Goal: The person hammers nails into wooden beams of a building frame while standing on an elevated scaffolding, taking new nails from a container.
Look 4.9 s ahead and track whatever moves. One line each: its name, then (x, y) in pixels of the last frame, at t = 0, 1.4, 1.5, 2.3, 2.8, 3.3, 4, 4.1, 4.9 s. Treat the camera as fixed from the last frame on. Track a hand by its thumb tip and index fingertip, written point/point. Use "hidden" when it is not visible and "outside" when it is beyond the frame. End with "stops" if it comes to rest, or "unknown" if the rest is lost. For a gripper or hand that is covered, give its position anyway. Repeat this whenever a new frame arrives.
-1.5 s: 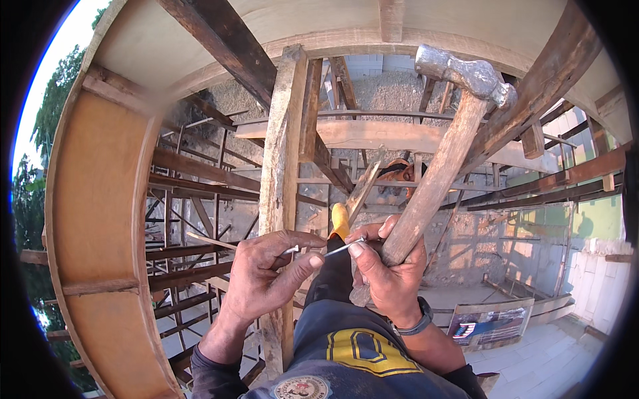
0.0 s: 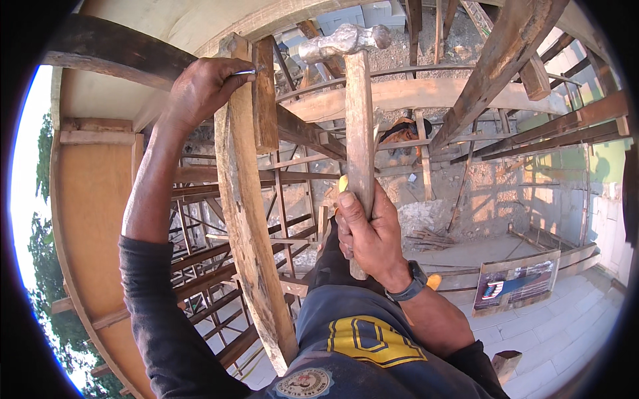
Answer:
ball-peen hammer with wooden handle: (359, 130) (362, 117) (356, 119) (355, 103) (356, 92) (493, 106) (315, 105) (318, 109) (481, 123)
left hand: (249, 77)/(248, 67) (192, 116)/(185, 121) (181, 111)/(184, 118) (123, 52)/(132, 47) (117, 54)/(125, 53) stops
right hand: (336, 199)/(338, 198) (337, 184)/(344, 173) (332, 182)/(335, 174) (345, 170)/(337, 174) (359, 169)/(342, 171) (462, 165)/(407, 159) (347, 143)/(329, 172) (350, 148)/(333, 179) (432, 153)/(376, 152)

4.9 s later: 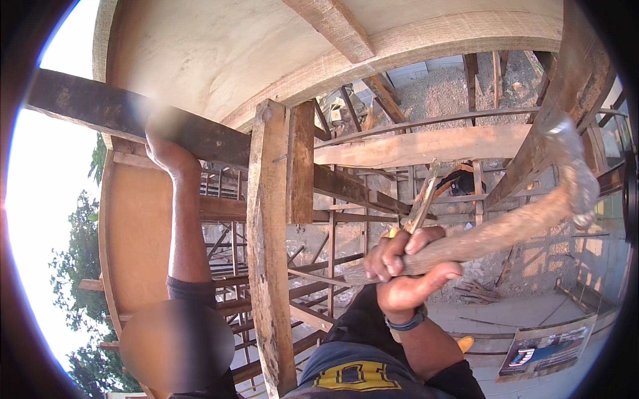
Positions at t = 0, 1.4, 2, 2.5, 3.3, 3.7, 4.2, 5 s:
ball-peen hammer with wooden handle: (509, 227) (435, 208) (364, 194) (420, 193) (328, 202) (328, 205) (345, 189) (172, 206)
left hand: (153, 118)/(165, 114) (159, 123)/(167, 119) (158, 121)/(164, 117) (158, 119)/(166, 113) (161, 122)/(168, 120) (165, 117)/(173, 114) (171, 119)/(178, 117) (270, 328)/(297, 300)
right hand: (443, 265)/(392, 251) (383, 266)/(363, 257) (385, 239)/(357, 258) (421, 250)/(383, 258) (353, 232)/(338, 260) (357, 237)/(338, 254) (368, 219)/(354, 244) (152, 231)/(147, 205)

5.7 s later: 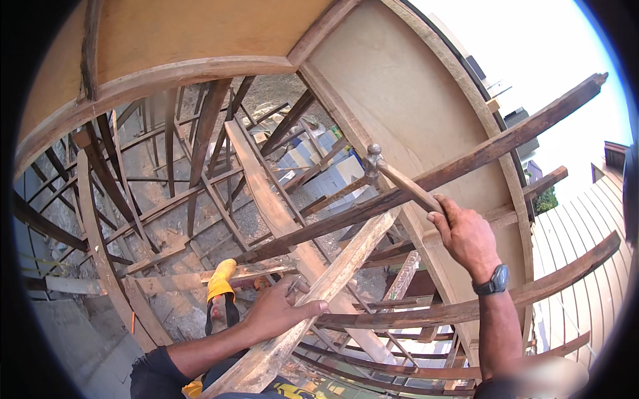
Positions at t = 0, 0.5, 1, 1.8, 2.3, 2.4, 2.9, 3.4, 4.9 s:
ball-peen hammer with wooden handle: (404, 183) (388, 362) outside outside hidden hidden hidden hidden hidden
left hand: (324, 307)/(301, 297) (253, 367)/(240, 330) (246, 361)/(253, 326) (252, 355)/(232, 317) (241, 392)/(215, 359) unknown
right hand: (435, 221)/(442, 206) (366, 391)/(358, 391) outside outside outside outside outside unknown

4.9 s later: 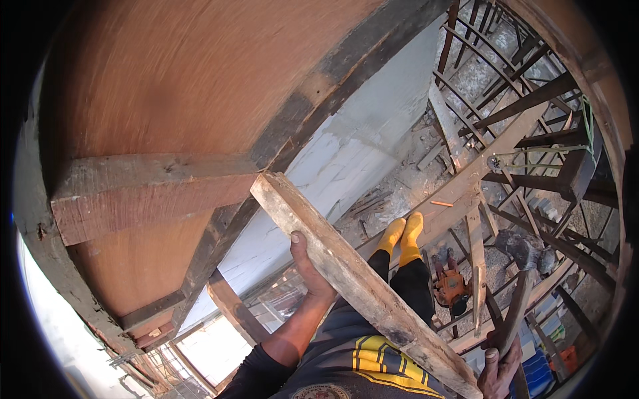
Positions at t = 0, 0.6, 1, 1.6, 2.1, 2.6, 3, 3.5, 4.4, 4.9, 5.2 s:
ball-peen hammer with wooden handle: (519, 294) (322, 201) (368, 225) (314, 197) (339, 156) (312, 159) (384, 182) (386, 199) (392, 197) (396, 196) (400, 195)
steel nail: hidden hidden hidden (330, 284) (349, 257) (348, 258) (234, 200) (225, 201) (235, 188) (254, 179) (260, 181)
left hand: (288, 235)/(319, 224) (313, 221)/(356, 201) (297, 231)/(323, 233) (331, 287)/(338, 275) (337, 268)/(325, 249) (320, 262)/(325, 249) (241, 202)/(237, 197) (228, 201)/(228, 195) (236, 188)/(238, 183) (256, 180)/(257, 181) (263, 181)/(264, 183)
right hand: (488, 347)/(495, 332) (355, 269)/(384, 245) (382, 308)/(405, 294) (351, 309)/(365, 278) (371, 260)/(378, 239) (372, 261)/(372, 237) (398, 255)/(411, 231) (403, 258)/(415, 238) (405, 249)/(418, 234) (408, 245)/(421, 233) (409, 245)/(421, 231)

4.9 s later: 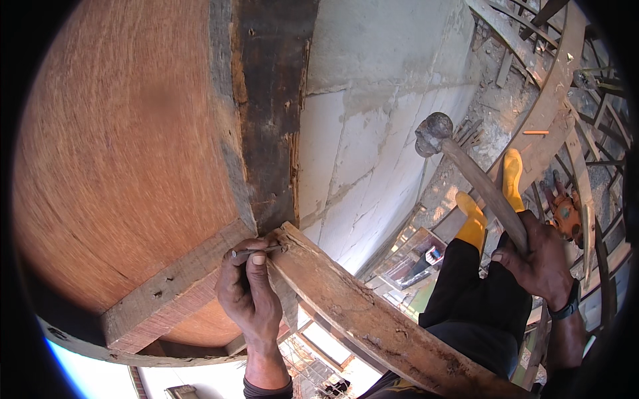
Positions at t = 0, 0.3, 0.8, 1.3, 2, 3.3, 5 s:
ball-peen hammer with wooden handle: (474, 178) (479, 176) (436, 164) (403, 230) (398, 223) (427, 258) (493, 170)
steel nail: (255, 250) (262, 250) (302, 245) (302, 245) (305, 248) (311, 255) (267, 278)
left hand: (254, 253)/(262, 247) (263, 251)/(269, 247) (289, 253)/(294, 239) (294, 257)/(299, 239) (293, 259)/(299, 243) (301, 259)/(304, 248) (266, 284)/(258, 278)
right hand: (496, 254)/(515, 229) (498, 256)/(515, 227) (457, 268)/(458, 234) (419, 280)/(422, 263) (416, 270)/(426, 259) (417, 271)/(422, 256) (477, 226)/(489, 215)

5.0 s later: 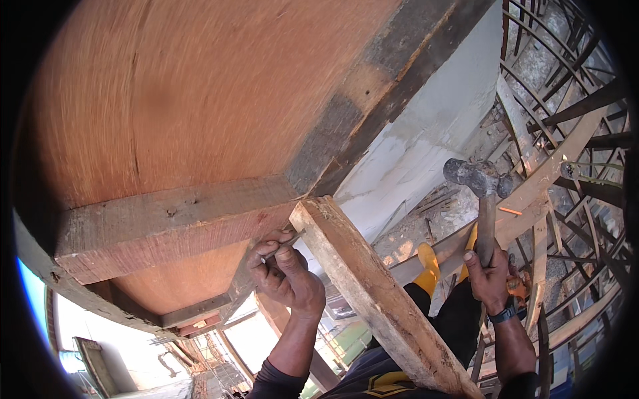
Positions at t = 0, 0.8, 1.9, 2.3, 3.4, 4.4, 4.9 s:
ball-peen hammer with wooden handle: (486, 214) (460, 317) (457, 377) (448, 290) (466, 285) (501, 347) (425, 271)
steel nail: (283, 245) (290, 303) (342, 358) (349, 338) (340, 246) (339, 234) (333, 230)
small bunch of steel nails: hidden (318, 338) (321, 355) (317, 325) (309, 245) hidden hidden
left hand: (281, 250)/(272, 243) (281, 292)/(288, 302) (322, 362)/(352, 348) (335, 334)/(356, 332) (321, 236)/(344, 235) (322, 224)/(339, 229) (319, 222)/(336, 225)
right hand: (465, 253)/(473, 249) (407, 379)/(434, 365) (365, 385)/(386, 384) (364, 372)/(396, 357) (417, 367)/(455, 341) (447, 341)/(471, 311) (436, 316)/(462, 296)

